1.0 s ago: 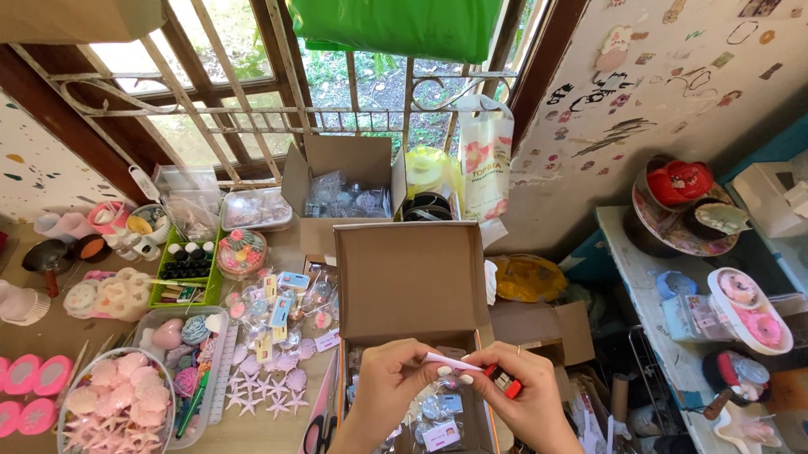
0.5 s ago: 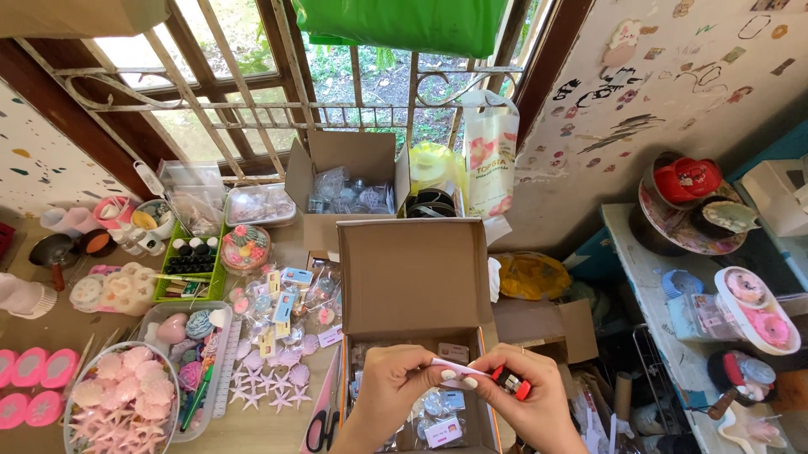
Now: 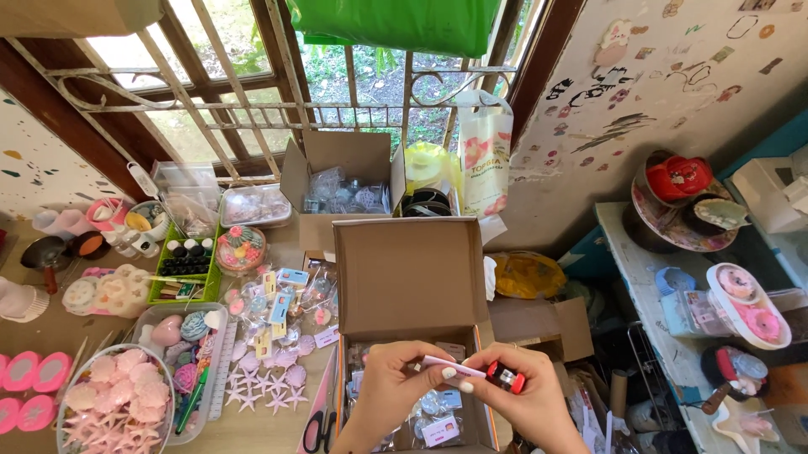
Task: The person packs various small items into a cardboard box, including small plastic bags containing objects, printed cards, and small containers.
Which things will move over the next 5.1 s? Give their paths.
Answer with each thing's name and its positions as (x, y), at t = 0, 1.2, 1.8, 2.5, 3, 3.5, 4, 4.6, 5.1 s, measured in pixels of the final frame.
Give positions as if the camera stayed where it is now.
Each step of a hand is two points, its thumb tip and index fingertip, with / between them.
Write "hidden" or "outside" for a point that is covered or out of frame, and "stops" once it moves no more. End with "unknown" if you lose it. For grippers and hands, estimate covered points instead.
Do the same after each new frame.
small red stapler: (505, 377) (492, 365) (491, 362) (523, 402) (509, 389) (516, 379) (488, 376) (485, 377) (490, 380)
folded lilac label card: (454, 367) (460, 354) (460, 356) (492, 388) (479, 361) (486, 350) (448, 360) (457, 350) (444, 347)
clear bag with round pink and blue ornament: hidden hidden hidden hidden (419, 351) (413, 358) (410, 361) (419, 345) (408, 338)
left hand: (449, 367)/(451, 360) (452, 345)/(453, 347) (420, 327)/(422, 335) (399, 364)/(399, 352) (415, 352)/(415, 342) (411, 357)/(403, 356) (410, 361)/(406, 357) (425, 368)/(425, 349) (431, 369)/(428, 368)
right hand: (465, 380)/(470, 371) (466, 360)/(470, 357) (470, 359)/(474, 354) (499, 390)/(500, 393) (493, 365)/(488, 362) (500, 352)/(497, 349) (460, 362)/(458, 359) (467, 354)/(467, 351) (492, 361)/(481, 350)

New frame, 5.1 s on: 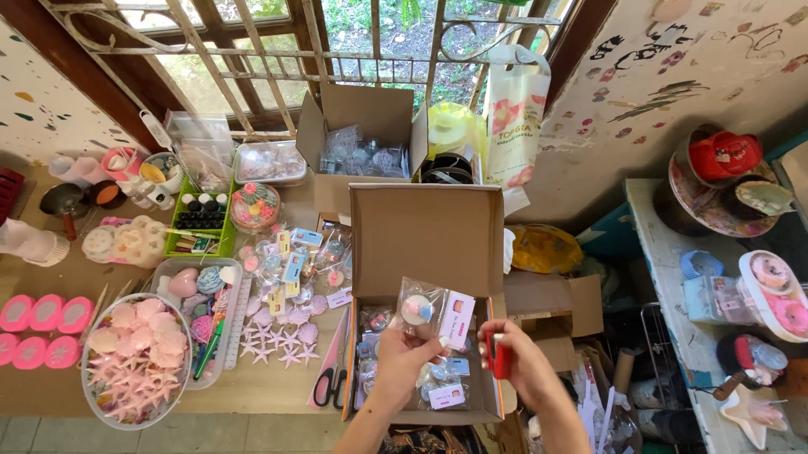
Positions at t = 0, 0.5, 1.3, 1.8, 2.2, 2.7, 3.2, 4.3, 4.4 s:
small red stapler: (500, 356) (483, 348) (468, 345) (464, 331) (480, 336) (510, 351) (512, 365) (443, 373) (441, 366)
folded lilac label card: (456, 320) (452, 323) (464, 328) (459, 316) (450, 310) (485, 322) (491, 346) (469, 325) (469, 325)
clear bag with round pink and blue ornament: (419, 309) (413, 310) (426, 321) (425, 307) (410, 301) (469, 311) hidden hidden hidden
clear packet with blue label: (451, 368) (451, 368) (451, 368) (451, 368) (451, 368) (451, 368) (451, 368) (434, 312) (427, 330)
left hand: (441, 341)/(438, 340) (435, 344)/(431, 323) (438, 357)/(433, 329) (434, 342)/(430, 327) (434, 333)/(429, 316) (456, 365)/(450, 335) (428, 332)/(428, 325) (424, 332)/(426, 328) (412, 341)/(411, 336)
right hand: (503, 337)/(493, 325) (487, 341)/(469, 326) (459, 348)/(451, 333) (454, 343)/(453, 322) (456, 334)/(454, 332) (497, 338)/(505, 336) (501, 361)/(504, 359) (441, 384)/(437, 370) (441, 372)/(436, 358)

